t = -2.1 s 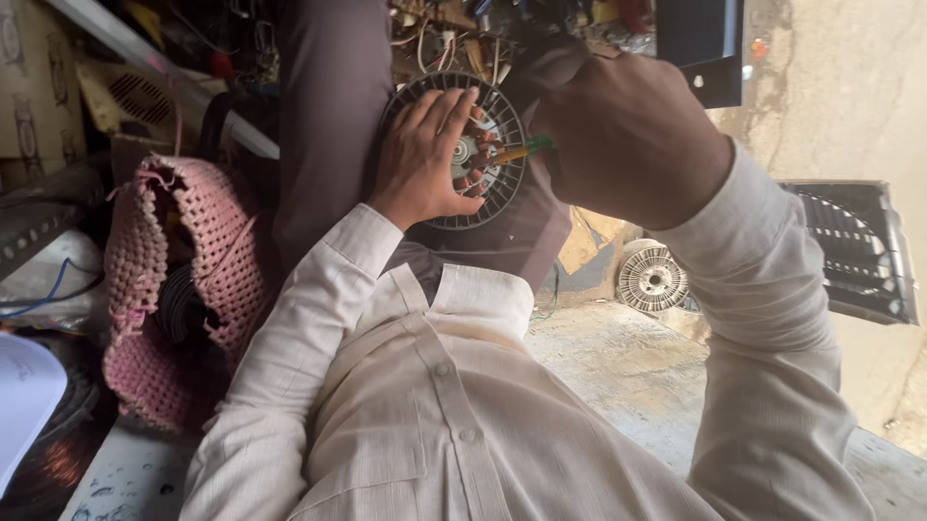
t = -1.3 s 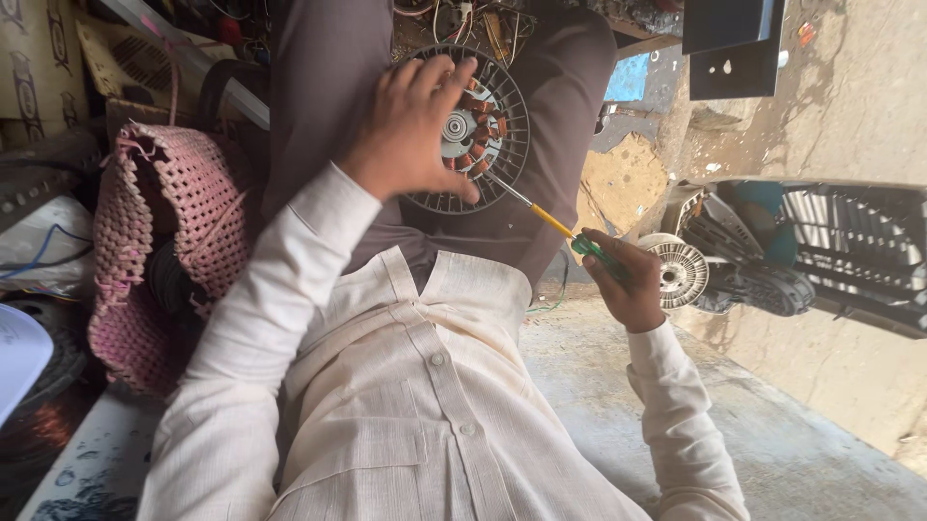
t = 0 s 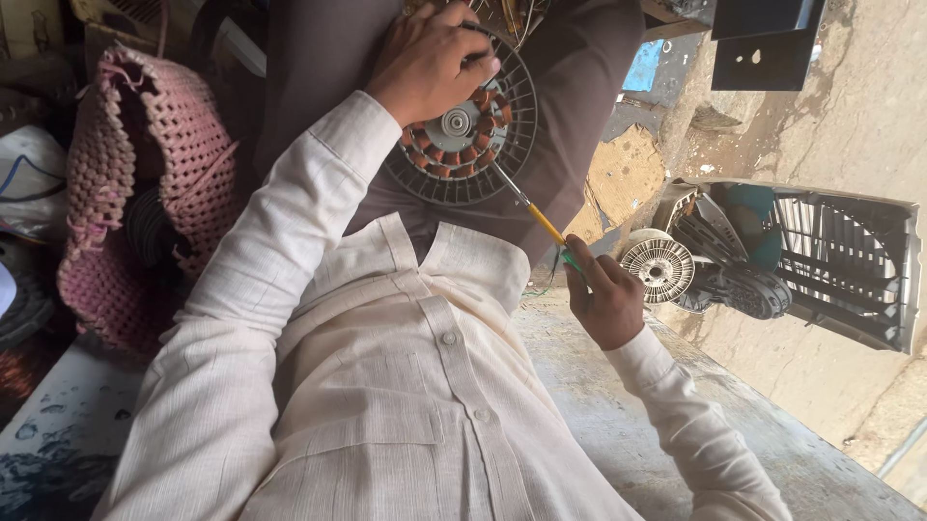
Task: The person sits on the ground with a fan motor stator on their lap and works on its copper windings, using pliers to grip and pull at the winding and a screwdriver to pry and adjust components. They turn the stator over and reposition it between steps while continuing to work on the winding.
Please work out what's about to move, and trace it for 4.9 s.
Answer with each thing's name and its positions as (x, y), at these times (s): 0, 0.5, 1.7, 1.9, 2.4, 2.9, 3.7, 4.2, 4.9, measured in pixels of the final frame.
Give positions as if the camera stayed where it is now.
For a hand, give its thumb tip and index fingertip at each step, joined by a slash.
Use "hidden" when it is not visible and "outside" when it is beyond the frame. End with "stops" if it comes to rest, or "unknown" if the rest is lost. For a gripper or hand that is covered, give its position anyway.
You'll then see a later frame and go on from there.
fan motor stator with copper windings: (456, 124) (459, 129) (459, 122) (459, 120) (458, 128) (456, 123) (455, 116) (447, 91) (462, 113)
screwdriver with green handle and yellow shaft: (550, 230) (544, 221) (543, 195) (559, 164) (533, 220) (534, 221) (543, 157) (527, 104) (553, 229)
left hand: (493, 65)/(480, 59) (495, 73)/(482, 68) (492, 58)/(483, 61) (493, 54)/(478, 53) (487, 59)/(476, 56) (498, 135)/(509, 67) (477, 176)/(488, 54) (477, 149)/(470, 27) (480, 185)/(504, 58)
right hand: (566, 269)/(571, 240) (560, 250)/(554, 233) (633, 232)/(562, 199) (696, 182)/(584, 146) (577, 271)/(524, 231) (548, 262)/(549, 227) (568, 201)/(548, 166) (559, 133)/(533, 114) (578, 270)/(573, 236)

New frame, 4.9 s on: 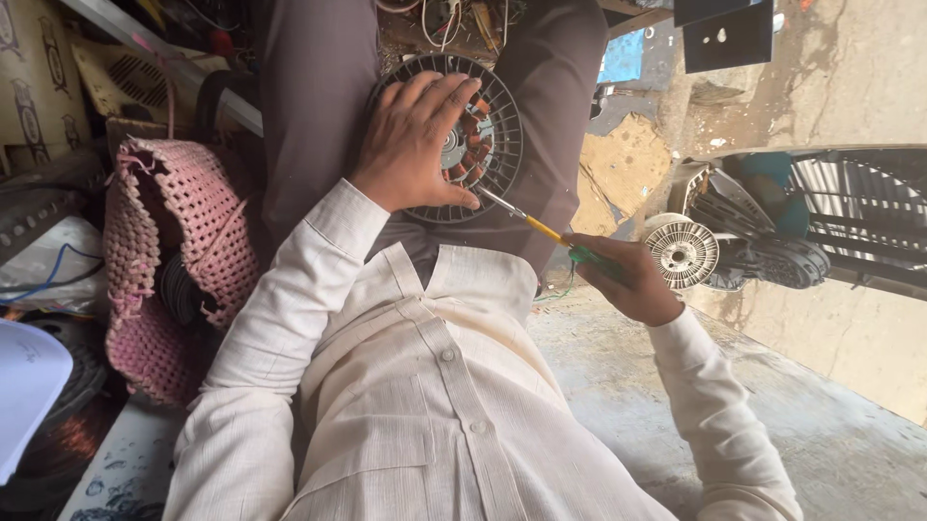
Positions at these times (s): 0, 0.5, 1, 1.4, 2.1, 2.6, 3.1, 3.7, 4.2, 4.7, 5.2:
fan motor stator with copper windings: (443, 139) (444, 140) (444, 139) (444, 134) (443, 127) (445, 127) (439, 119) (437, 115) (434, 112) (447, 131) (441, 131)
screwdriver with green handle and yellow shaft: (552, 233) (552, 233) (553, 230) (551, 233) (540, 225) (534, 210) (524, 229) (515, 224) (500, 197) (523, 212) (585, 201)
left hand: (473, 203)/(473, 83) (469, 192)/(471, 82) (471, 185)/(471, 79) (470, 178)/(470, 73) (471, 175)/(466, 68) (471, 174)/(465, 65) (471, 165)/(448, 50) (476, 170)/(445, 47) (477, 162)/(449, 49) (477, 174)/(458, 60) (448, 193)/(476, 71)
right hand: (583, 269)/(572, 236) (584, 258)/(562, 236) (577, 264)/(565, 234) (578, 263)/(558, 235) (568, 244)/(544, 225) (555, 251)/(546, 210) (552, 253)/(526, 230) (537, 248)/(502, 221) (532, 215)/(525, 221) (565, 239)/(532, 209) (582, 261)/(590, 205)

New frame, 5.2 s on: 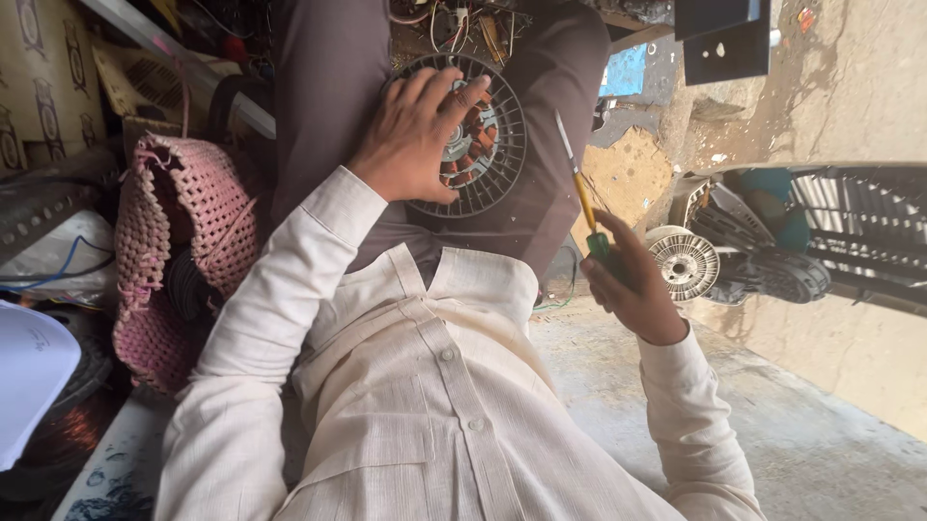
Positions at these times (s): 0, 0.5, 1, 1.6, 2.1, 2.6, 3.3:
fan motor stator with copper windings: (448, 136) (449, 136) (446, 183) (448, 176) stops
screwdriver with green handle and yellow shaft: (587, 207) (577, 204) (557, 241) (555, 248) (543, 248) (546, 254) (535, 262)
left hand: (453, 197)/(483, 79) (482, 190)/(464, 72) (478, 102)/(467, 84) (470, 112)/(457, 117) stops
right hand: (583, 265)/(591, 211) (579, 261)/(582, 211) (588, 281)/(575, 246) (584, 280)/(569, 247) (565, 280)/(556, 247) (581, 270)/(557, 254) (569, 269)/(533, 266)

